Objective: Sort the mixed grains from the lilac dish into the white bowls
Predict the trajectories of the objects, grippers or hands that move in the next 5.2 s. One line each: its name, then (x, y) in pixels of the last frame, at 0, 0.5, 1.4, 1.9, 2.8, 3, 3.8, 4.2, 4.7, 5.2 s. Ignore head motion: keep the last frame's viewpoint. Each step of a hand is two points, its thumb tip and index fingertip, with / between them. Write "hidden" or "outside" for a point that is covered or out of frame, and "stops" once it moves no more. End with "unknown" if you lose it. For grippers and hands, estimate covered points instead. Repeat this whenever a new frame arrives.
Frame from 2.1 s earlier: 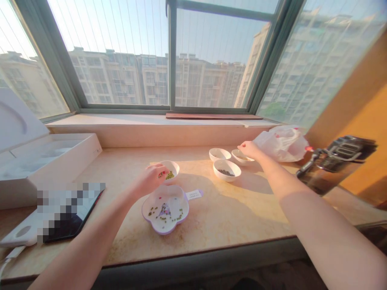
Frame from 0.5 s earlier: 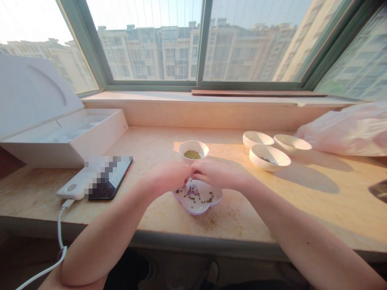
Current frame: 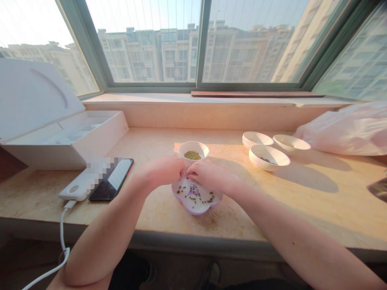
green mung bean: hidden (186, 175) (199, 146) hidden hidden hidden hidden hidden hidden hidden
left hand: (176, 176)/(177, 184) (177, 178)/(176, 185) (192, 187)/(192, 195) (189, 188)/(190, 195) (186, 151)/(192, 154) (186, 152)/(193, 155) (188, 174)/(187, 180) stops
right hand: (190, 177)/(191, 186) (193, 180)/(191, 186) (202, 149)/(199, 150) (204, 155)/(202, 158) unknown

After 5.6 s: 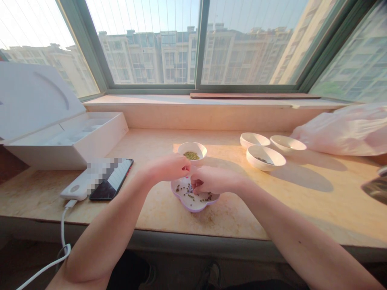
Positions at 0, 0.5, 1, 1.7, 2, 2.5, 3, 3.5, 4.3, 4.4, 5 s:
green mung bean: (195, 193) (194, 154) hidden hidden hidden hidden hidden hidden hidden hidden hidden
left hand: (184, 173)/(181, 181) (183, 179)/(184, 186) (187, 182)/(184, 190) (187, 150)/(187, 154) (189, 153)/(189, 157) (186, 179)/(188, 184) (189, 188)/(185, 193) (186, 177)/(185, 182) (189, 150)/(189, 155) (187, 153)/(187, 158) (188, 204)/(190, 205)
right hand: (198, 193)/(202, 194) (195, 157)/(197, 160) (201, 153)/(199, 154) (195, 189)/(196, 192) (195, 189)/(200, 193) (197, 155)/(199, 159) (198, 153)/(197, 154) (201, 167)/(203, 172) (194, 193)/(196, 196) (193, 188)/(194, 191) (197, 153)/(196, 154)

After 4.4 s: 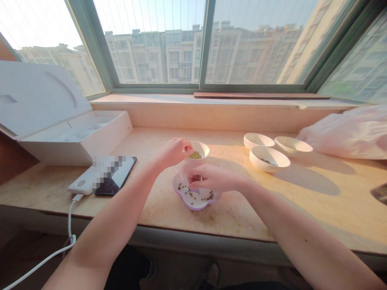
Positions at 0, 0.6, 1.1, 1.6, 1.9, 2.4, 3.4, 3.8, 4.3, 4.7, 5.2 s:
green mung bean: hidden hidden hidden (193, 160) (194, 151) hidden hidden hidden hidden hidden hidden
green mung bean: hidden hidden hidden hidden hidden hidden hidden hidden hidden (189, 191) (195, 155)
left hand: (190, 151)/(189, 156) (189, 201)/(191, 203) (190, 202)/(192, 206) (190, 168)/(190, 169) (193, 154)/(191, 156) (189, 151)/(191, 152) (184, 189)/(186, 192) (184, 185)/(184, 192) (190, 151)/(190, 156) (190, 151)/(191, 156) (189, 147)/(190, 152)
right hand: (194, 186)/(196, 189) (199, 152)/(198, 153) (200, 157)/(199, 159) (199, 185)/(199, 186) (200, 199)/(202, 201) (198, 199)/(202, 201) (200, 150)/(197, 151) (199, 153)/(199, 157) (194, 186)/(192, 189) (192, 190)/(192, 194) (194, 158)/(195, 161)

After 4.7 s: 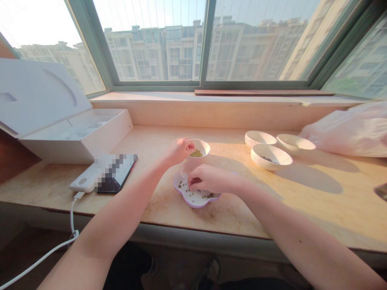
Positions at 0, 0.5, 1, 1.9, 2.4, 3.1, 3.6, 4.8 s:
green mung bean: (190, 189) (195, 154) hidden hidden hidden hidden hidden hidden
left hand: (191, 149)/(191, 154) (190, 145)/(191, 150) (189, 185)/(192, 187) (186, 189)/(187, 193) (185, 158)/(185, 158) (188, 148)/(193, 148) (187, 158)/(191, 162) (181, 186)/(183, 195)
right hand: (193, 188)/(192, 192) (195, 156)/(196, 160) (202, 151)/(199, 152) (202, 161)/(201, 165) (198, 194)/(197, 195) (192, 188)/(198, 192) (200, 147)/(198, 150) (199, 194)/(200, 198)

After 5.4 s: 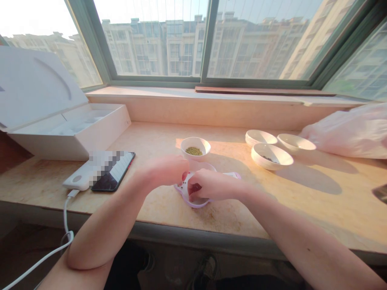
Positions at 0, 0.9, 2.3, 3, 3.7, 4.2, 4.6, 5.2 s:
green mung bean: (190, 199) (202, 144) hidden hidden hidden hidden hidden hidden
green mung bean: hidden hidden hidden hidden (203, 197) (195, 149) (193, 147) hidden
left hand: (176, 180)/(173, 187) (189, 169)/(190, 175) (190, 144)/(191, 149) (196, 195)/(198, 194) (200, 195)/(195, 199) (191, 150)/(191, 153) (190, 147)/(191, 150) (191, 143)/(191, 148)
right hand: (195, 196)/(198, 202) (202, 145)/(201, 147) (211, 191)/(221, 193) (206, 142)/(207, 144) (215, 166)/(216, 171) (219, 188)/(224, 193) (216, 189)/(221, 195) (205, 166)/(209, 171)

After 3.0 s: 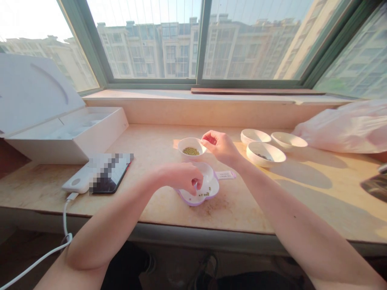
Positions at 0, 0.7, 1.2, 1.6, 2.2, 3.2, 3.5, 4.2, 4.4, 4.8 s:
green mung bean: hidden (200, 195) (191, 149) (190, 148) hidden hidden hidden hidden hidden hidden
green mung bean: hidden hidden hidden hidden hidden hidden (203, 175) (188, 143) (189, 145) hidden
left hand: (193, 193)/(196, 193) (197, 193)/(193, 197) (188, 150)/(188, 153) (187, 148)/(188, 151) (188, 144)/(188, 148) (207, 188)/(200, 191) (198, 174)/(196, 180) (186, 144)/(186, 148) (186, 146)/(186, 151) (191, 152)/(191, 157)
right hand: (202, 142)/(203, 144) (211, 165)/(213, 170) (215, 186)/(221, 191) (213, 188)/(218, 193) (201, 165)/(206, 171) (201, 146)/(200, 145) (210, 165)/(212, 168) (209, 190)/(218, 189) unknown

